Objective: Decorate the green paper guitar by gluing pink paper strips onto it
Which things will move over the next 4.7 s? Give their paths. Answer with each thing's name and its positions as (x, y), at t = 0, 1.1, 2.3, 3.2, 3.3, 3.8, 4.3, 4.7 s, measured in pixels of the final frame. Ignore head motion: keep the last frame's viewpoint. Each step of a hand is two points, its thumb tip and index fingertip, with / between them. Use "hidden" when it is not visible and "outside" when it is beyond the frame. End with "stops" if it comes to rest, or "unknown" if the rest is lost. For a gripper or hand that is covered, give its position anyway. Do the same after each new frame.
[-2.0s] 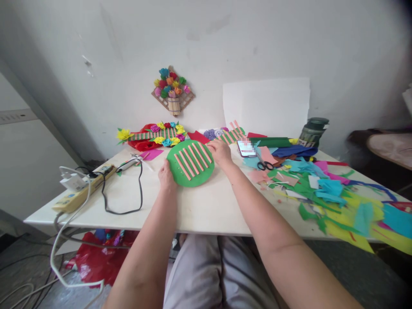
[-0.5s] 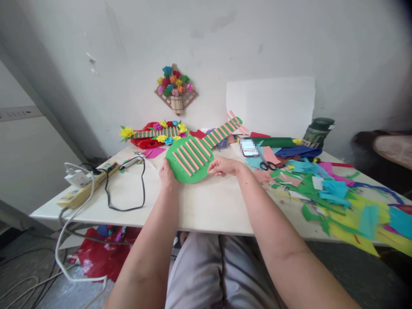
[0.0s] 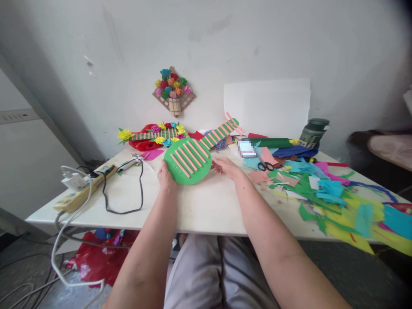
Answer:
green paper guitar with pink strips: (193, 157) (200, 163) (206, 158) (212, 159) (212, 158) stops
left hand: (163, 161)/(168, 160) (176, 159)/(181, 162) (189, 164)/(188, 161) (192, 163)/(191, 163) (192, 163)/(191, 163) (185, 159)/(188, 160) (204, 162)/(205, 163) (206, 164)/(206, 166)

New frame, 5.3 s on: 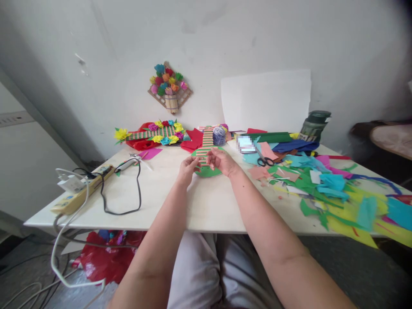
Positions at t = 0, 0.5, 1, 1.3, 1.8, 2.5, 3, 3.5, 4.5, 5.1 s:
left hand: (201, 158)/(201, 160) (203, 161)/(204, 164) (207, 163)/(210, 170) (208, 166)/(209, 163) (208, 166)/(206, 170) (202, 161)/(202, 161) (197, 157)/(195, 160) (203, 162)/(202, 164) (199, 164)/(198, 157) (199, 163)/(200, 157)
right hand: (211, 148)/(207, 155) (217, 145)/(216, 153) (224, 139)/(217, 149) (223, 139)/(209, 150) (221, 141)/(205, 152) (212, 146)/(198, 150) (210, 145)/(199, 153) (210, 147)/(202, 155) (202, 159)/(201, 160) (203, 156)/(201, 158)

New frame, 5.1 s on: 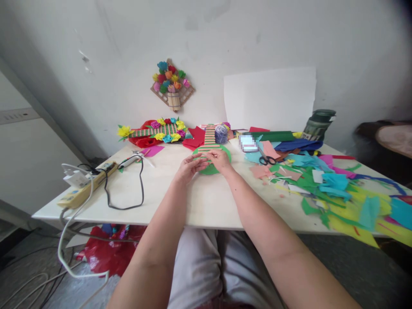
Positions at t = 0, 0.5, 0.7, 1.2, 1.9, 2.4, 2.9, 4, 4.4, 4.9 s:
left hand: (201, 160)/(202, 155) (201, 162)/(201, 151) (202, 161)/(203, 153) (204, 162)/(202, 154) (201, 158)/(204, 156) (197, 155)/(203, 155) (193, 153)/(201, 151) (198, 155)/(204, 153) stops
right hand: (204, 154)/(203, 155) (202, 158)/(202, 160) (208, 151)/(207, 155) (202, 158)/(204, 162) (217, 143)/(220, 148) (208, 155)/(209, 159) (213, 150)/(216, 155) (213, 160)/(210, 163) (218, 155)/(216, 157) (211, 151)/(214, 154)

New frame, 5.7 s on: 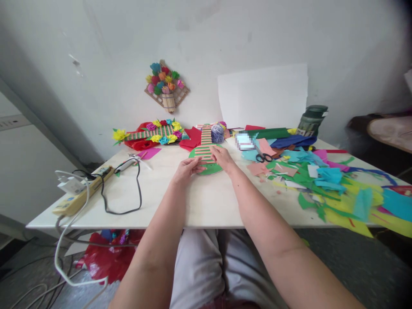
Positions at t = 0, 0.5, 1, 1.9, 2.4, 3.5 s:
green paper guitar with pink strips: (205, 154) (205, 154) (205, 154) (205, 154) (205, 154) (198, 148)
left hand: (199, 160)/(202, 159) (200, 162)/(202, 164) (195, 158)/(198, 159) (188, 157)/(186, 156) (189, 160)/(184, 156) (183, 159)/(177, 153)
right hand: (209, 147)/(212, 156) (204, 154)/(202, 152) (206, 151)/(206, 152) (239, 148)/(241, 141) unknown

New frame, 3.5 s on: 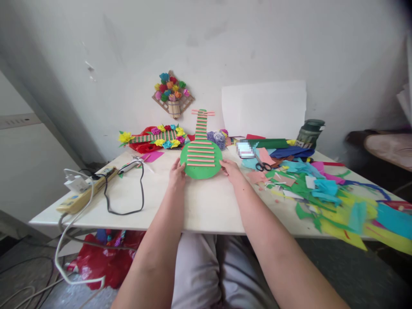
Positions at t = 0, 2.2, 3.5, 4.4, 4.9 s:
tangle of white string: (219, 136) (219, 136) (219, 134) (220, 145) (220, 147)
left hand: (186, 164)/(181, 157) (188, 159)/(181, 155) (209, 149)/(209, 147) (215, 157)/(213, 155) (213, 155)/(212, 153)
right hand: (218, 161)/(219, 162) (223, 154)/(222, 153) (222, 132)/(220, 131) (223, 150)/(219, 147) (223, 151)/(221, 151)

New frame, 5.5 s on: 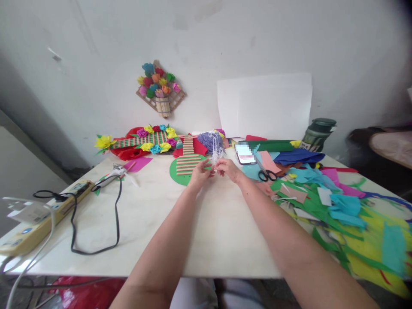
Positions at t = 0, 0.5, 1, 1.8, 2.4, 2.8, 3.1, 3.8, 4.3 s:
tangle of white string: (217, 155) (216, 157) (214, 160) (218, 160) (222, 158) (219, 156) (218, 156) (222, 158) (220, 163)
left hand: (214, 171)/(210, 160) (217, 171)/(215, 164) (212, 168)/(211, 166) (215, 176)/(219, 176) (214, 173)/(218, 175) (211, 170)/(216, 167) (211, 169)/(215, 166) (216, 171)/(219, 174) (227, 180)/(222, 190)
right hand: (217, 168)/(216, 169) (216, 180)/(215, 181) (213, 187)/(212, 190) (226, 158)/(222, 157) (231, 161)/(230, 157) (218, 167)/(213, 169) (214, 170)/(214, 172) (263, 144)/(252, 153) (224, 165)/(222, 160)

